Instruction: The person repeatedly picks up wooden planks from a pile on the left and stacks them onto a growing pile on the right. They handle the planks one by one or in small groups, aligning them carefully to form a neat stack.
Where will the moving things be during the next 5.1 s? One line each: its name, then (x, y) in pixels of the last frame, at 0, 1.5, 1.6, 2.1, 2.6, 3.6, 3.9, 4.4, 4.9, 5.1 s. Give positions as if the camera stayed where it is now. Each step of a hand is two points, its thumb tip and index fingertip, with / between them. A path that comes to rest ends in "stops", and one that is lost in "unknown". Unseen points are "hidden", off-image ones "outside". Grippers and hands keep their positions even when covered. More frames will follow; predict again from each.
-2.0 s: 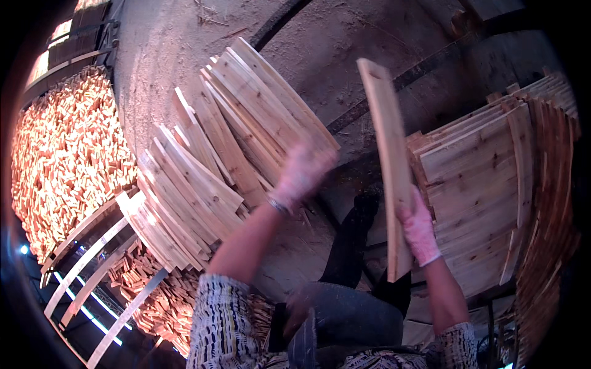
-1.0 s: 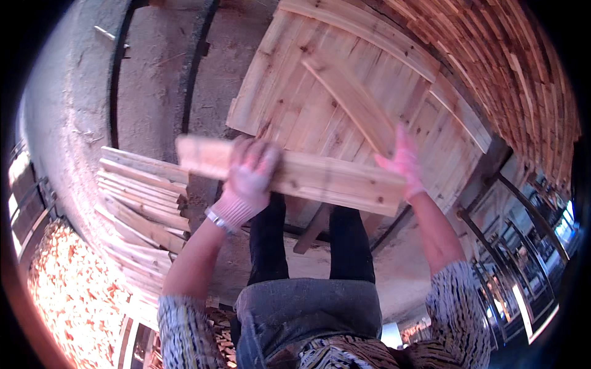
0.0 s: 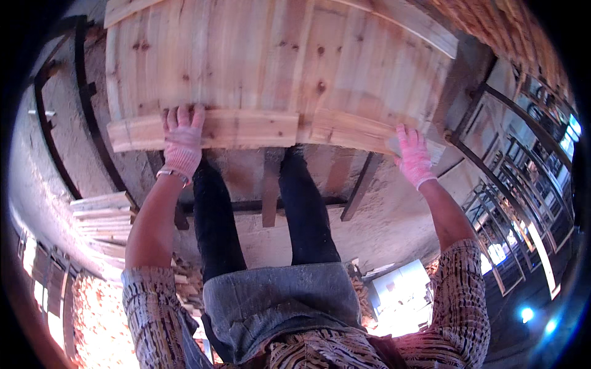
single wooden plank: (360, 134) hidden hidden hidden hidden (407, 134) stops
single wooden plank: (205, 131) hidden hidden hidden hidden (261, 125) stops
bundle of pale wooden planks: (103, 214) (103, 214) (106, 219) (106, 222) (110, 207) (147, 215) (330, 122) (326, 74) (290, 64) (265, 55)
left hand: (193, 132)/(197, 105) (132, 211)/(126, 232) (133, 213)/(126, 232) (129, 224)/(125, 235) (125, 215)/(131, 210) (168, 255)/(146, 219) (313, 130)/(271, 94) (232, 82)/(219, 63) (222, 79)/(181, 57) (184, 77)/(135, 66)
right hand: (398, 157)/(399, 123) (92, 175)/(98, 164) (94, 178)/(106, 165) (102, 202)/(115, 204) (99, 188)/(120, 182) (203, 247)/(208, 201) (368, 151)/(370, 127) (385, 116)/(406, 104) (336, 70)/(377, 62) (307, 82)/(347, 64)

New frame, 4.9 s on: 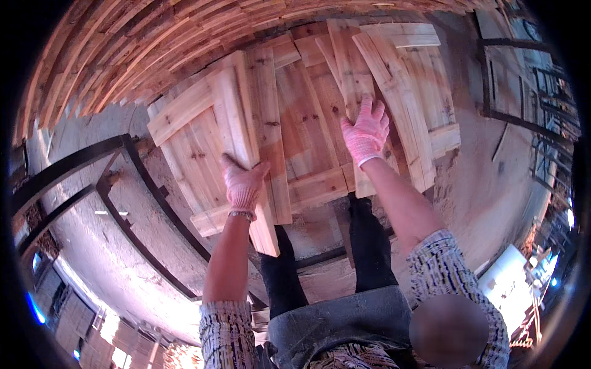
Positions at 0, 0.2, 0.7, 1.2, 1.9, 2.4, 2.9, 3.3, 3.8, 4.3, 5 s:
bundle of pale wooden planks: (309, 134) (288, 136) (254, 140) (222, 156) (267, 141) (258, 136) (258, 131) (269, 132) (247, 145) (236, 149) (236, 149)
left hand: (265, 164)/(226, 156) (235, 172)/(192, 173) (189, 180)/(162, 182) (198, 174)/(173, 170) (213, 170)/(183, 161) (226, 174)/(181, 167) (230, 176)/(185, 167) (226, 178)/(183, 167) (239, 168)/(202, 159) (290, 299)/(285, 296) (283, 333)/(290, 321)
right hand: (346, 119)/(372, 96) (328, 143)/(350, 113) (297, 135)/(318, 109) (260, 144)/(268, 119) (370, 129)/(401, 96) (368, 133)/(399, 101) (345, 119)/(376, 97) (337, 111)/(358, 100) (338, 123)/(355, 97) (340, 182)/(333, 158) (234, 333)/(229, 318)

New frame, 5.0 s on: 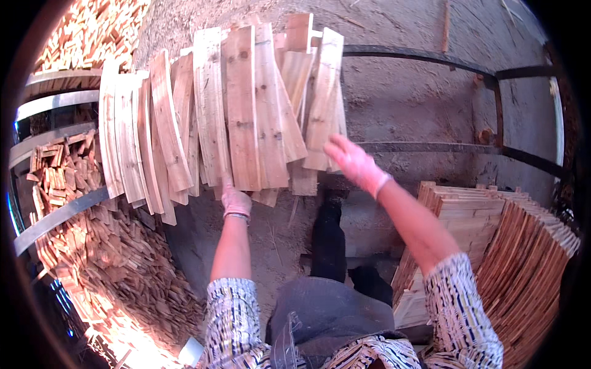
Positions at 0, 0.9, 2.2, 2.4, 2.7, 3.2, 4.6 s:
bundle of pale wooden planks: (263, 111) (265, 98) (399, 174) (447, 262) (464, 290) (453, 287) (432, 280)
left hand: (226, 174)/(232, 178) (247, 164)/(238, 160) (295, 213)/(300, 210) (358, 258)/(348, 246) (428, 287)/(418, 265) (438, 264)/(442, 243) (431, 244)/(445, 226)
right hand: (323, 151)/(332, 141) (314, 101)/(322, 99) (381, 202)/(356, 182) (413, 261)/(394, 230) (444, 303)/(439, 275) (417, 301)/(423, 310) (419, 303)/(420, 309)

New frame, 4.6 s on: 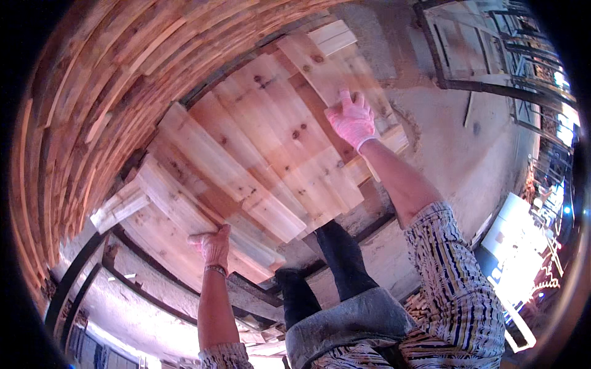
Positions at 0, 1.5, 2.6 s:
bundle of pale wooden planks: (263, 157) (263, 164) (272, 145)
left hand: (226, 228)/(197, 235) (263, 240)/(263, 232) (238, 223)/(209, 230)
right hand: (321, 120)/(335, 93) (282, 239)/(268, 213) (365, 110)/(368, 93)

